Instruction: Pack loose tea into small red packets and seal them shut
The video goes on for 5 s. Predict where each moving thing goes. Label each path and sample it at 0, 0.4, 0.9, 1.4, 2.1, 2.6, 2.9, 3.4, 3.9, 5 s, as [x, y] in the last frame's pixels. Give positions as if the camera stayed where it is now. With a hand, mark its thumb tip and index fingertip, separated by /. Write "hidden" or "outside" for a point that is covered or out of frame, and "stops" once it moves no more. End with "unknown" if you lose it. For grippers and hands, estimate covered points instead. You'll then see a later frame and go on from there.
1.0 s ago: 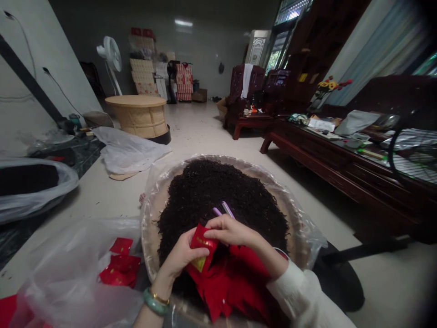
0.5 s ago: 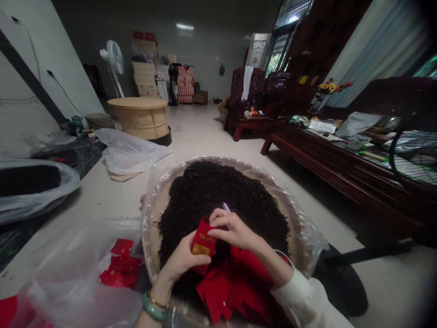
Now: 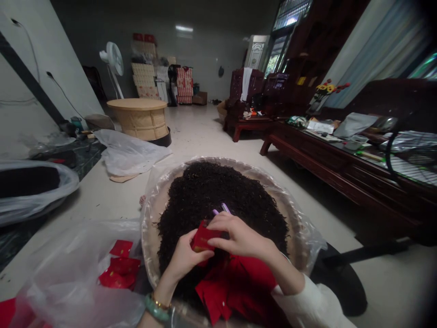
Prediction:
red tea packet with gold label: [203, 240] [204, 242] [201, 250] [205, 252] [207, 258] [207, 260] [209, 259] [205, 256] [206, 260] [207, 263]
purple heat-sealing iron: [224, 213] [224, 213] [224, 213] [224, 213] [224, 213] [224, 213] [224, 213] [227, 215] [216, 233] [214, 235]
left hand: [215, 253]/[210, 235] [213, 252]/[210, 236] [203, 231]/[208, 232] [204, 234]/[209, 232] [205, 235]/[212, 238] [216, 247]/[214, 240] [220, 252]/[215, 242] [215, 247]/[211, 238] [218, 249]/[214, 239] [221, 254]/[216, 245]
right hand: [207, 243]/[203, 240] [212, 217]/[207, 212] [205, 228]/[202, 222] [205, 240]/[208, 227] [208, 236]/[214, 227] [207, 241]/[211, 238] [211, 229]/[214, 233] [227, 220]/[226, 208] [217, 242]/[211, 231] [216, 241]/[209, 236]

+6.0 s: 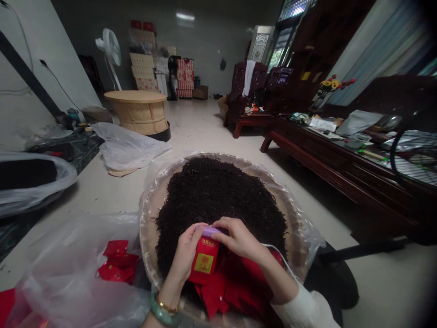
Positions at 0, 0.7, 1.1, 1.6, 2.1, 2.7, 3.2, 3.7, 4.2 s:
red tea packet with gold label: [205, 258] [204, 253] [203, 255] [202, 252] [203, 257] [142, 225] [104, 268] stops
red tea packet with gold label: hidden hidden hidden hidden hidden hidden [212, 295] [216, 244] [202, 250]
purple heat-sealing iron: [217, 233] [220, 229] [219, 229] [224, 217] [225, 228] stops
left hand: [204, 226]/[207, 226] [213, 234]/[213, 232] [214, 234]/[213, 234] [210, 231]/[206, 229] [206, 229]/[205, 238] [176, 222]/[189, 219] [186, 226]/[193, 224] [187, 230]/[191, 225] [202, 240]/[207, 233]
right hand: [210, 235]/[208, 231] [216, 231]/[214, 229] [215, 232]/[213, 228] [221, 220]/[219, 216] [205, 230]/[210, 239] [192, 220]/[181, 216] [206, 294]/[203, 293] [217, 223]/[214, 228] [201, 234]/[195, 218]

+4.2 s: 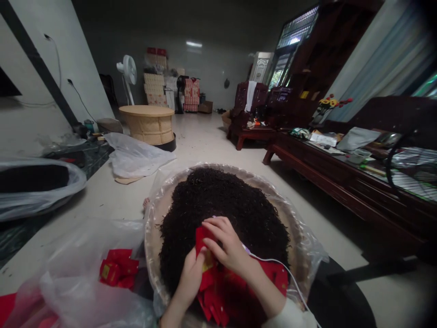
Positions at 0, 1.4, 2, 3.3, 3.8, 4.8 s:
red tea packet with gold label: [206, 255] [202, 260] [202, 253] [193, 243] [183, 237] [189, 241]
left hand: [206, 245]/[210, 240] [200, 244]/[200, 252] [194, 243]/[202, 243] [186, 248]/[193, 229] [183, 241]/[180, 224] [192, 245]/[186, 229]
right hand: [206, 239]/[200, 223] [207, 248]/[200, 253] [194, 258]/[212, 269] unknown

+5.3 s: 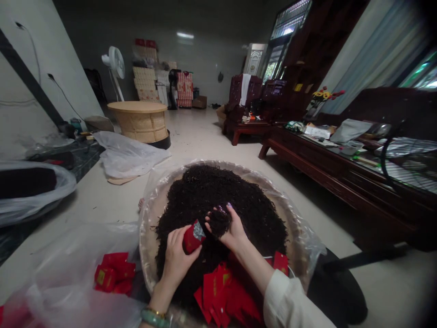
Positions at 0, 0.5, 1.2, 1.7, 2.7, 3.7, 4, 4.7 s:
red tea packet with gold label: [193, 237] [199, 231] [199, 231] [198, 232] [201, 233] [194, 236] stops
handful of dark tea leaves: [218, 222] [219, 213] [206, 221] hidden hidden hidden hidden hidden
left hand: [197, 242]/[191, 226] [201, 237]/[196, 222] [202, 234]/[198, 221] [203, 232]/[195, 220] [203, 242]/[197, 225] [197, 238]/[195, 230] [190, 236]/[187, 219] [189, 241]/[191, 223]
right hand: [224, 205]/[216, 210] [228, 194]/[220, 199] [207, 208]/[196, 205] [206, 229]/[201, 224] [207, 228]/[213, 236] [215, 228]/[211, 221] [218, 258]/[206, 242] [208, 226]/[201, 220]

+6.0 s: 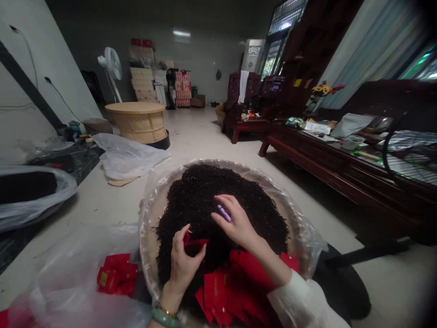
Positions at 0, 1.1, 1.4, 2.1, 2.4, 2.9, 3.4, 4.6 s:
red tea packet with gold label: [195, 245] [192, 245] [196, 251] [205, 253] [202, 251] [198, 248] [201, 253] [204, 257]
purple heat-sealing iron: [227, 217] [227, 217] [227, 217] [227, 217] [227, 217] [241, 214] [217, 232] [215, 238]
left hand: [200, 241]/[188, 225] [189, 229]/[187, 230] [195, 230]/[193, 233] [217, 262]/[212, 251] [214, 249]/[208, 244] [208, 243]/[205, 239] [213, 248]/[207, 244] [214, 250]/[211, 240]
right hand: [211, 216]/[210, 203] [206, 220]/[206, 205] [198, 231]/[198, 233] [195, 232]/[206, 236] [210, 216]/[215, 217] [231, 210]/[227, 212] [217, 240]/[213, 232] [216, 250]/[215, 240]

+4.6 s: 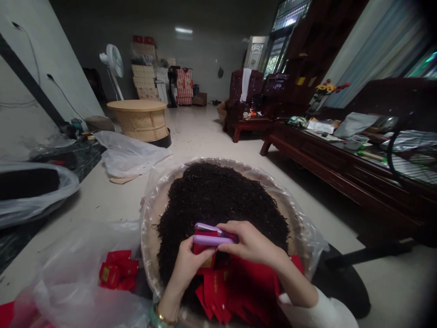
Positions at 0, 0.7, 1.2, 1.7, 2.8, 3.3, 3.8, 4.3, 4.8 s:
red tea packet with gold label: [204, 255] [204, 260] [205, 258] [204, 255] [202, 256] [202, 254] [203, 253] [204, 261] [193, 242]
purple heat-sealing iron: [216, 236] [214, 234] [213, 230] hidden [218, 230] [218, 229] [227, 219] stops
left hand: [215, 248]/[212, 238] [217, 248]/[212, 242] [203, 225]/[205, 223] [220, 245]/[213, 240] [205, 225]/[208, 222] [210, 229]/[209, 227] [207, 228]/[206, 231] [205, 229]/[210, 233] [193, 244]/[195, 235]
right hand: [217, 248]/[216, 238] [215, 241]/[214, 238] [213, 235]/[213, 238] unknown

